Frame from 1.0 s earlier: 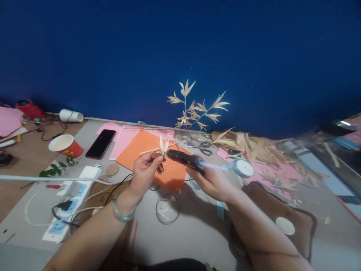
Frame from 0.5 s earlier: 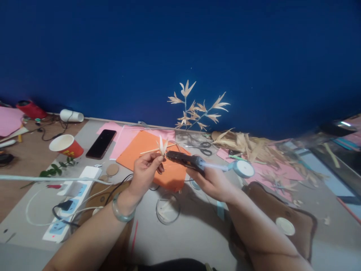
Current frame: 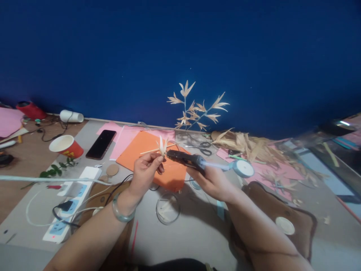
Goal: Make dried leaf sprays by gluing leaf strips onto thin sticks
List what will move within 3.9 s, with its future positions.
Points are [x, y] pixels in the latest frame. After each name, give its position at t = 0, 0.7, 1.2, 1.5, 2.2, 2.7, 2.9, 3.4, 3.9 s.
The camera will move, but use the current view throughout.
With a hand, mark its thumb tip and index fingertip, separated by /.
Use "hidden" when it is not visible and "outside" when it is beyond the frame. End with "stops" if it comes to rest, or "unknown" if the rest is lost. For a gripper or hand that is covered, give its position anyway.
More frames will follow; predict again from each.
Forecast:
black hot glue gun: [187, 159] [188, 159] [187, 150] [191, 149] [201, 153] stops
small dried leaf cluster: [163, 148] [162, 148] [160, 147] [162, 148] [176, 159] [177, 160] [177, 160] [176, 162] [175, 165]
left hand: [163, 156]/[163, 160] [164, 156]/[164, 160] [162, 156]/[161, 158] [163, 157]/[162, 159] [175, 167]/[174, 170] [176, 168]/[174, 170] [176, 168]/[173, 169] [177, 169]/[172, 170] [173, 170]/[171, 172]
right hand: [188, 168]/[191, 173] [190, 166]/[191, 170] [193, 157]/[193, 152] [195, 155]/[196, 151] [180, 163]/[177, 166] [180, 164]/[181, 169] [180, 163]/[181, 169] [181, 164]/[182, 172] [183, 166]/[183, 174]

